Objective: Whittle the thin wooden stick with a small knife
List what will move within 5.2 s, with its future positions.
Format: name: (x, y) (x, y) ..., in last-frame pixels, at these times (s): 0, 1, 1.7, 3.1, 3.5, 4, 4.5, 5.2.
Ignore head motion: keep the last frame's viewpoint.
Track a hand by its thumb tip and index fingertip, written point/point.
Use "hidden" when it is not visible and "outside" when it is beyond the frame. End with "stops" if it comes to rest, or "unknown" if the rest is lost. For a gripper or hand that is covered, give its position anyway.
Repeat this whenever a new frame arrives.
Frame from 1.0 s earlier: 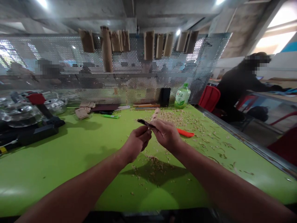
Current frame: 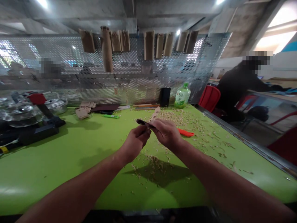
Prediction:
thin carved wooden stick: (149, 129) (149, 128) (141, 119) (147, 128) (142, 120) (149, 128) (145, 126) (147, 125)
folded dark sandpaper: (145, 124) (148, 126) (154, 120) (145, 124) (153, 123) (153, 117) (147, 122) (157, 114)
left hand: (154, 131)/(149, 134) (154, 131)/(148, 135) (144, 123)/(145, 117) (155, 131)/(150, 133) (146, 126)/(147, 121) (152, 131)/(154, 125) (152, 129)/(147, 130) (149, 128)/(151, 130)
right hand: (152, 128)/(150, 130) (154, 129)/(153, 132) (157, 123)/(156, 125) (152, 128)/(150, 130) (157, 125)/(157, 128) (156, 121)/(156, 123) (152, 124)/(151, 126) (158, 118)/(159, 119)

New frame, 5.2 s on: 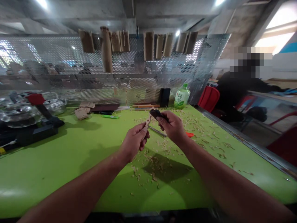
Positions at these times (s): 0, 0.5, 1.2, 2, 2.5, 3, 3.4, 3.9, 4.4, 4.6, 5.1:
thin carved wooden stick: (147, 125) (146, 128) (148, 129) (147, 129) (147, 128) (147, 128) (149, 128) (149, 129) (147, 126) (147, 128) (138, 119)
folded dark sandpaper: (157, 115) (149, 122) (152, 117) (148, 123) (150, 121) (153, 116) (162, 110) (157, 114) (160, 113) (154, 119) (153, 122)
left hand: (149, 128)/(151, 130) (151, 129)/(151, 130) (153, 131)/(152, 127) (151, 132)/(150, 131) (151, 136)/(148, 131) (149, 137)/(150, 131) (149, 135)/(152, 129) (152, 131)/(154, 130) (152, 130)/(151, 129) (153, 132)/(151, 130) (144, 124)/(144, 119)
right hand: (158, 118)/(159, 120) (152, 124)/(153, 127) (152, 123)/(153, 126) (152, 124)/(152, 127) (151, 125)/(153, 128) (153, 122)/(155, 126) (163, 113)/(165, 117) (159, 117)/(160, 119) (160, 117)/(162, 120) (156, 122)/(156, 124) (155, 125)/(157, 128)

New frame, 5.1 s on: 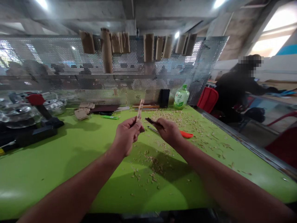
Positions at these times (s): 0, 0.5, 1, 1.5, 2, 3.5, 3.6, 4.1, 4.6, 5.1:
thin carved wooden stick: (138, 119) (150, 131) (146, 127) (148, 128) (150, 130) (149, 129) (149, 129) (148, 130) (146, 130) (146, 124)
folded dark sandpaper: (153, 123) (149, 119) (151, 121) (148, 119) (149, 120) (148, 122) (148, 121) (147, 123) (146, 126) (162, 112)
left hand: (144, 125)/(143, 119) (153, 129)/(151, 138) (151, 128)/(151, 132) (151, 130)/(151, 134) (151, 130)/(150, 136) (151, 131)/(150, 136) (151, 130)/(150, 135) (152, 130)/(150, 134) (149, 130)/(149, 136) (147, 128)/(149, 128)
right hand: (154, 125)/(156, 129) (154, 124)/(152, 125) (153, 125)/(153, 126) (154, 125)/(153, 126) (153, 125)/(153, 127) (153, 126)/(153, 129) (153, 126)/(153, 129) (152, 127)/(153, 131) (150, 130)/(151, 133) (162, 115)/(162, 116)

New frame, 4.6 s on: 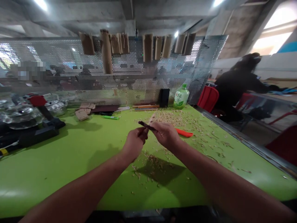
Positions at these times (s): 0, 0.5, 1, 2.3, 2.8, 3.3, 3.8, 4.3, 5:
thin carved wooden stick: (146, 129) (146, 123) (146, 124) (141, 121) (144, 123) (151, 129) (150, 129) (151, 130) (144, 126)
folded dark sandpaper: (147, 126) (162, 111) (161, 112) (157, 117) (154, 119) (151, 121) (149, 120) (150, 120) (156, 117)
left hand: (150, 130)/(149, 135) (148, 127)/(150, 128) (150, 128)/(147, 125) (143, 122)/(146, 120) (147, 126)/(148, 122) (155, 132)/(155, 130) (154, 130)/(154, 131) (154, 131)/(154, 134) (147, 126)/(149, 125)
right hand: (151, 129)/(152, 132) (162, 114)/(162, 116) (161, 116)/(162, 116) (158, 121)/(161, 125) (157, 124)/(158, 126) (155, 126)/(155, 126) (156, 125)/(158, 130) (156, 126)/(157, 130) (159, 121)/(160, 123)

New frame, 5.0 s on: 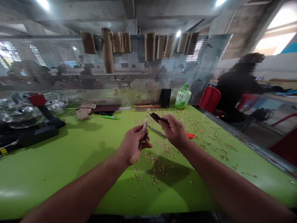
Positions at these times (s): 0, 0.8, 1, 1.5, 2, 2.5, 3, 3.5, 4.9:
thin carved wooden stick: (145, 127) (141, 125) (148, 129) (141, 124) (150, 130) (144, 127) (149, 129) stops
folded dark sandpaper: (157, 118) (161, 115) (155, 118) (159, 116) (156, 118) (162, 115) (153, 119) (152, 118) (154, 116)
left hand: (148, 128)/(150, 127) (146, 127)/(147, 122) (153, 133)/(153, 130) (144, 124)/(145, 124) (153, 131)/(153, 135) (149, 127)/(146, 129) (155, 132)/(154, 132) (154, 131)/(152, 133) (154, 132)/(152, 131)
right hand: (161, 122)/(161, 124) (164, 118)/(165, 120) (158, 121)/(159, 124) (162, 119)/(164, 122) (159, 121)/(160, 124) (164, 119)/(165, 120) (156, 126)/(156, 127) (154, 126)/(155, 129) (155, 122)/(156, 125)

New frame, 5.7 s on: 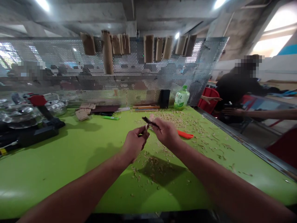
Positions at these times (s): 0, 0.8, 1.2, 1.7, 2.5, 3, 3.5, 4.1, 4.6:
thin carved wooden stick: (146, 129) (144, 131) (144, 133) (145, 127) (138, 143) (138, 146) (138, 147) (137, 139) (143, 137)
folded dark sandpaper: (149, 121) (146, 126) (145, 128) (162, 113) (158, 116) (149, 124) (147, 125) (152, 121) (148, 121)
left hand: (151, 133)/(150, 128) (149, 134)/(150, 134) (148, 133)/(149, 132) (148, 131)/(149, 128) (149, 132)/(147, 134) (152, 135)/(150, 138) (150, 133)/(148, 136) (146, 127)/(147, 127) (152, 132)/(151, 133)
right hand: (151, 126)/(151, 128) (148, 128)/(150, 131) (149, 128)/(150, 131) (162, 115)/(161, 115) (156, 118)/(159, 123) (150, 127)/(154, 131) (150, 128)/(151, 132) (154, 124)/(154, 125) (153, 126)/(153, 129)

